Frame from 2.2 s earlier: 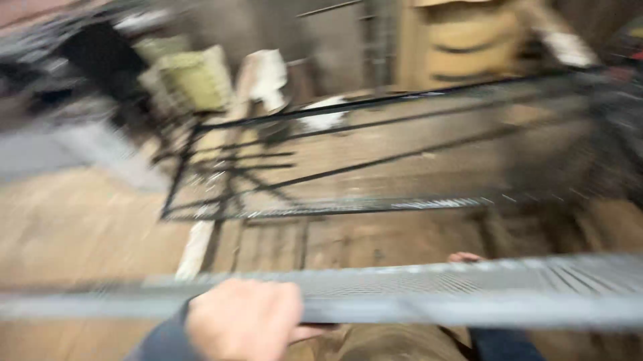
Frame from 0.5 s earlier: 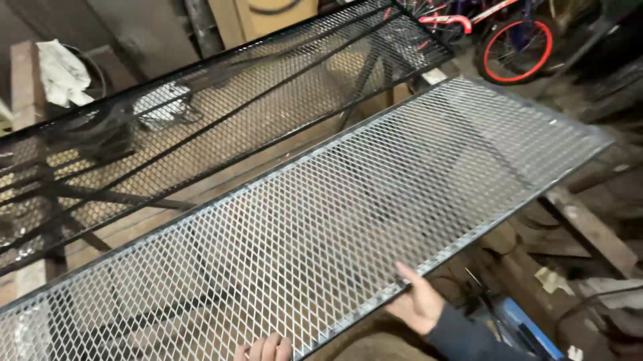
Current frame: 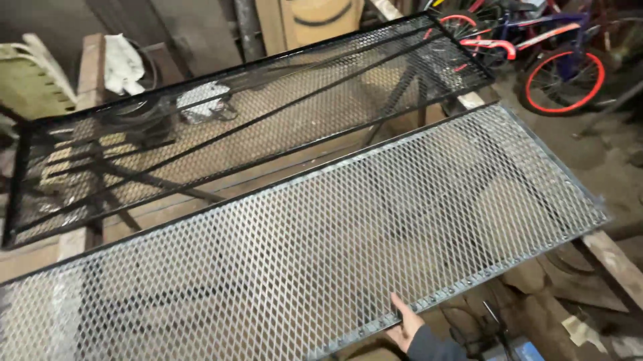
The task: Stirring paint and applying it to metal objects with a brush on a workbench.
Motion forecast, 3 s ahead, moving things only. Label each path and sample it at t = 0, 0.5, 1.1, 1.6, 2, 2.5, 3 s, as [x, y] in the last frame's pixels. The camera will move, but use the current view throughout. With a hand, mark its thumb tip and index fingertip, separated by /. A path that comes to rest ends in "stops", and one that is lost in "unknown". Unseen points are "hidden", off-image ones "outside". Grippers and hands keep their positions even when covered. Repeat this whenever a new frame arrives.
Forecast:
silver mesh panel: [291, 251] [316, 255] [298, 243] stops
black mesh panel: [261, 120] [261, 120] [261, 120] [245, 106] [237, 99] [251, 87] [246, 82]
right hand: [395, 299]/[386, 304] [397, 292]/[392, 315] [339, 144]/[334, 154] [349, 132]/[344, 158] [356, 126]/[347, 150] [359, 127]/[346, 147] [354, 121]/[342, 136]

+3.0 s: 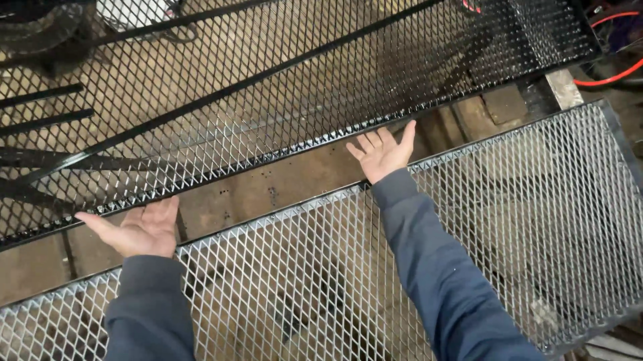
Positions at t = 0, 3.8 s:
black mesh panel: [251, 70] outside
left hand: [77, 216]/[143, 189] outside

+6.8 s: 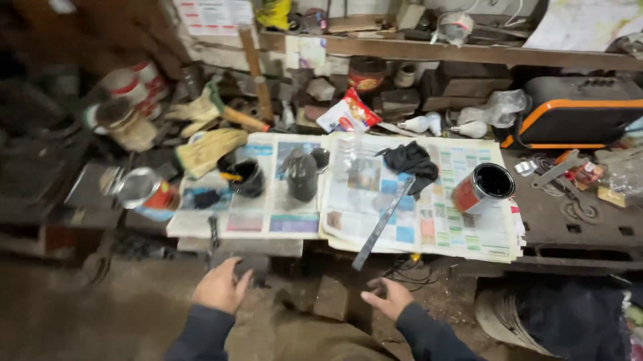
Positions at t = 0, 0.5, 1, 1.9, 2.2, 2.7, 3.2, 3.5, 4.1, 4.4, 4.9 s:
flat metal strip: [384, 223] [384, 218] [198, 194] [177, 216] [170, 214] [176, 209] stops
clear plastic cup: [348, 157] [348, 157] [348, 157] [348, 157] [348, 157] [348, 157] [348, 157] [348, 157] [354, 155] [353, 188] [270, 202]
left hand: [251, 275]/[240, 263] [296, 266]/[298, 249] [216, 251]/[216, 252] [165, 264]/[148, 255] [164, 261]/[144, 251] [221, 229]/[211, 231] [222, 230]/[212, 230] [222, 228]/[210, 230] [218, 227]/[203, 228] [215, 231]/[201, 233] [214, 234]/[203, 234]
right hand: [365, 296]/[373, 287] [347, 276]/[341, 277] [272, 271]/[272, 245] [265, 269]/[267, 253] [265, 268]/[269, 252] [301, 258]/[310, 247] [340, 218]/[345, 208] [348, 213]/[355, 206] [341, 160]/[373, 150] [343, 202]/[361, 177] [263, 223]/[285, 192]

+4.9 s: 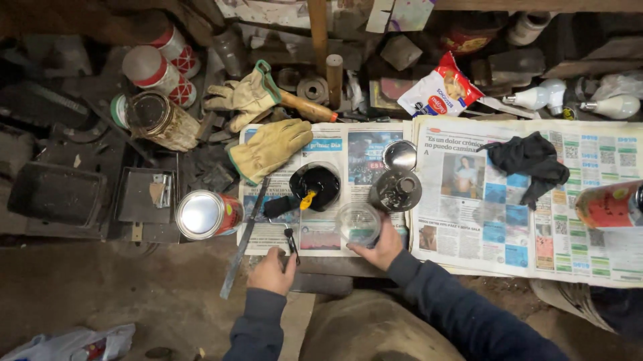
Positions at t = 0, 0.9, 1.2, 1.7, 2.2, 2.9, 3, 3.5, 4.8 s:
open red can of black paint: [613, 206] [613, 206] [614, 207] [596, 209] [487, 204] [472, 191] stops
yellow-handled paintbrush: [307, 200] [307, 200] [307, 200] [307, 200] [311, 188] [307, 186] [306, 187] [285, 197] [264, 206]
left hand: [294, 256]/[280, 255] [375, 296]/[382, 269] [418, 295]/[416, 269] [299, 208]/[276, 196] [313, 195]/[303, 183] [303, 192]/[295, 192] [300, 190]/[293, 189] [277, 207]/[269, 198] [252, 224]/[246, 218]
right hand: [351, 248]/[373, 209] [558, 236]/[613, 241] [580, 217]/outside [568, 216]/[594, 204] [458, 219]/[506, 193] [450, 256]/[474, 245] [412, 278]/[421, 268] [295, 231]/[338, 201] [300, 193]/[325, 171]

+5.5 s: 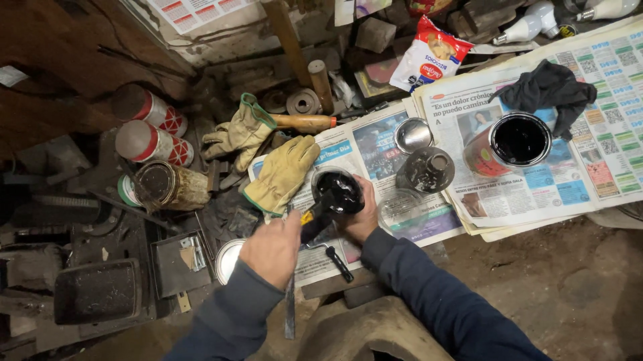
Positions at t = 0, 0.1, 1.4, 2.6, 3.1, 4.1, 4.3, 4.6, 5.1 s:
yellow-handled paintbrush: [307, 218] [308, 222] [302, 234] [301, 226] [300, 241] outside outside outside [624, 266]
left hand: [296, 232]/[291, 227] [293, 240]/[295, 223] [289, 264]/[293, 236] [287, 250]/[288, 227] [283, 273]/[290, 243] [496, 342]/[494, 315] outside/[540, 349] outside [607, 291]/[642, 277]
right hand: [331, 209]/[349, 177] [331, 210]/[349, 178] [333, 209]/[348, 181] [331, 207]/[346, 180] [328, 208]/[348, 177] outside/[574, 358] outside outside [625, 310]/[619, 307]

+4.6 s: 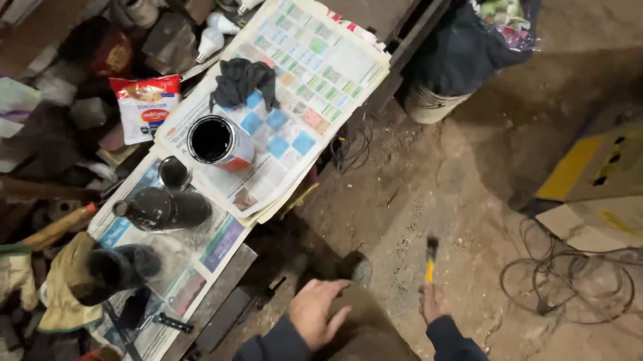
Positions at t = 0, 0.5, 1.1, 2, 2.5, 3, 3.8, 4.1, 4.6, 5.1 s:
open red can of black paint: [220, 143] [220, 143] [220, 143] [220, 143] [217, 148] [277, 53] [295, 41] stops
yellow-handled paintbrush: [430, 266] [294, 202] [214, 229] [223, 259] [203, 214] [212, 202] [236, 153] [231, 150] [241, 148] [265, 133]
black rag: [244, 83] [244, 83] [231, 96] [112, 185] [136, 223] stops
left hand: [345, 306]/[344, 280] [299, 226]/[303, 202] [238, 239]/[215, 222] [240, 264]/[220, 260] [209, 212]/[193, 208] [217, 200]/[204, 196] [234, 155]/[232, 151] [240, 154]/[237, 149] [244, 142]/[244, 140] [258, 128]/[259, 130]
right hand: [426, 281]/[418, 290] [330, 227]/[333, 224] [231, 89]/[214, 65] [79, 147]/[24, 132] [219, 150]/[156, 132] [275, 58]/[231, 13] [292, 41]/outside stops

